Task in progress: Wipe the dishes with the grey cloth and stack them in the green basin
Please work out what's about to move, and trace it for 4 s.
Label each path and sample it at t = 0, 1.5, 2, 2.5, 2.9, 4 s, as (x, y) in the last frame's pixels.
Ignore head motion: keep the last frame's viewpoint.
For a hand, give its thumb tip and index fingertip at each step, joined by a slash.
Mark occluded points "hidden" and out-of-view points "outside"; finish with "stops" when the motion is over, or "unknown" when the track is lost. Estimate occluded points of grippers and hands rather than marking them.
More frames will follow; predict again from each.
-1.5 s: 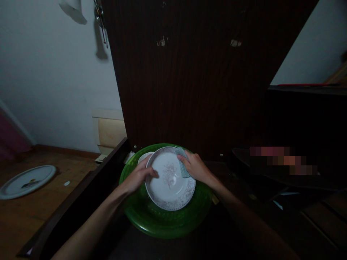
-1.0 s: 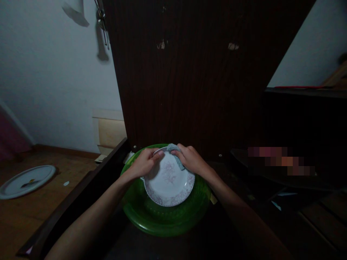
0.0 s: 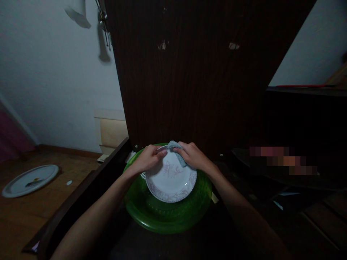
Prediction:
white floral plate: (171, 175) (169, 167) (173, 179) (169, 171) (172, 168) (175, 165)
grey cloth: (177, 152) (184, 151) (177, 153) (177, 149) (185, 152) (191, 151)
left hand: (169, 153)/(166, 159) (161, 148)/(156, 157) (169, 164)/(169, 160) (164, 147)/(156, 157) (161, 150)/(159, 160) (162, 148)/(161, 154)
right hand: (173, 149)/(176, 155) (185, 150)/(184, 154) (178, 151)/(174, 149) (179, 147)/(180, 153) (185, 149)/(184, 152) (192, 149)/(190, 154)

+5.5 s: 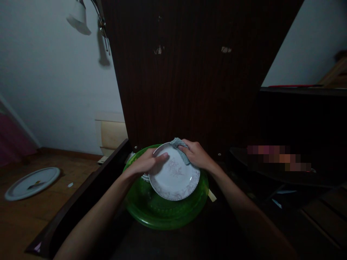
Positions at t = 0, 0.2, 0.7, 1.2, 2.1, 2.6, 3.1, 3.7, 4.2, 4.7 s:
white floral plate: (174, 172) (168, 160) (168, 157) (167, 166) (170, 166) (167, 156) (168, 164) (174, 160) (171, 156) (170, 166)
grey cloth: (181, 149) (182, 146) (184, 144) (179, 148) (180, 147) (184, 152) (182, 152) (184, 147) (196, 138) (184, 149)
left hand: (168, 156)/(167, 159) (159, 145)/(156, 154) (159, 152)/(159, 152) (160, 148)/(156, 157) (162, 149)/(158, 157) (157, 150)/(156, 150) (159, 150)/(157, 157) (175, 173)/(174, 152) (169, 170)/(171, 162) (167, 159)/(167, 153)
right hand: (179, 147)/(181, 152) (183, 144)/(185, 151) (184, 143)/(185, 150) (180, 147)/(181, 154) (181, 146)/(182, 152) (183, 151)/(181, 150) (183, 152)/(179, 151) (187, 148)/(184, 147) (198, 140)/(193, 139) (186, 151)/(181, 139)

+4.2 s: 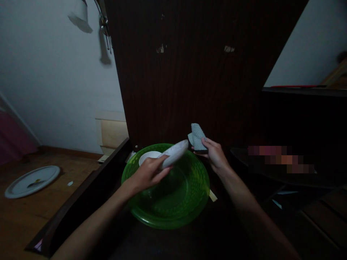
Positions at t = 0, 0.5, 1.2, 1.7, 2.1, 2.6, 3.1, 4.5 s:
white floral plate: (172, 155) (172, 165) (170, 170) (165, 157) (169, 173) (174, 171) (167, 154) (172, 159)
grey cloth: (197, 137) (185, 148) (173, 148) (187, 153) (174, 147) (154, 154) (162, 164) (155, 160)
left hand: (170, 169)/(172, 161) (169, 158)/(168, 152) (168, 155)/(168, 153) (152, 144)/(157, 142) (164, 153)/(165, 154) (151, 143)/(164, 144) (151, 147)/(162, 143) (151, 149)/(161, 148)
right hand: (199, 139)/(194, 139) (188, 151)/(183, 138) (176, 148)/(168, 141) (191, 153)/(188, 142) (175, 143)/(167, 141) (156, 156)/(147, 153) (171, 175)/(156, 169) (158, 175)/(147, 167)

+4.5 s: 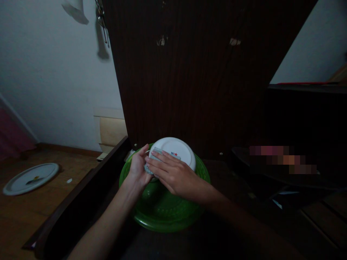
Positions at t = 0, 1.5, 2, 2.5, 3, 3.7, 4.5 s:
white floral plate: (172, 159) (168, 174) (163, 168) (164, 172) (172, 176) (164, 175) (166, 173)
grey cloth: (154, 160) (168, 154) (171, 174) (163, 169) (176, 164) (223, 175) (227, 195)
left hand: (150, 148)/(160, 147) (154, 154)/(160, 151) (147, 150)/(154, 147) (150, 151)/(160, 149) (160, 152)/(165, 152) (150, 153)/(156, 154) (160, 154)/(159, 159)
right hand: (158, 176)/(145, 167) (173, 162)/(167, 148) (179, 183)/(169, 172) (166, 181)/(154, 167) (180, 175)/(171, 161) (224, 166)/(222, 167) (225, 180)/(227, 177)

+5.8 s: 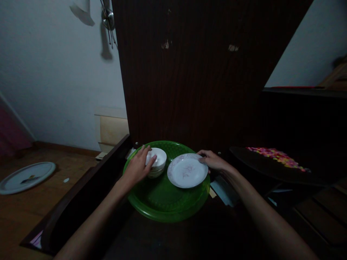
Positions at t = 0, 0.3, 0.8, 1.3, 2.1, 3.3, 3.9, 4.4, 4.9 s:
white floral plate: (188, 170) (204, 156) (221, 158) (219, 167) (219, 169) (216, 170) (216, 171) (223, 176) (223, 176)
small white bowl: (156, 158) (156, 159) (156, 158) (155, 159) (155, 158) (154, 159) (153, 156) (177, 152) (221, 149)
small white bowl: (157, 170) (157, 170) (157, 170) (157, 170) (157, 170) (157, 170) (157, 170) (157, 170) (154, 163)
left hand: (156, 156)/(153, 150) (152, 157)/(149, 150) (152, 159)/(150, 152) (152, 159)/(149, 153) (147, 159)/(146, 152) (141, 157)/(143, 157) (140, 152)/(143, 154) (165, 147)/(167, 147) (146, 154)/(143, 156)
right hand: (199, 162)/(195, 158) (215, 153)/(212, 150) (233, 162)/(232, 159) (229, 174)/(231, 172) (231, 176)/(233, 173) (224, 176)/(227, 175) (216, 161)/(215, 160) (188, 153)/(186, 152) (229, 154)/(224, 151)

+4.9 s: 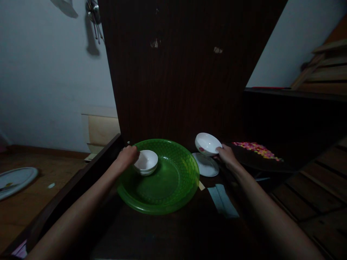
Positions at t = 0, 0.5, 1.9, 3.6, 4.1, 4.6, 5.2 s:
small white bowl: (208, 144) (207, 156) (207, 163) stops
small white bowl: (146, 161) (145, 161) (144, 158) (206, 153) (206, 157) stops
small white bowl: (147, 173) (147, 173) (147, 173) hidden (149, 167) (149, 166) (151, 161)
left hand: (138, 153)/(135, 155) (135, 158)/(135, 160) (130, 154)/(134, 155) unknown
right hand: (217, 149)/(212, 147) (213, 162)/(210, 160) (212, 158)/(216, 158) (216, 155)/(212, 156) (215, 157)/(213, 158) (214, 159)/(213, 160) (216, 153)/(217, 153)

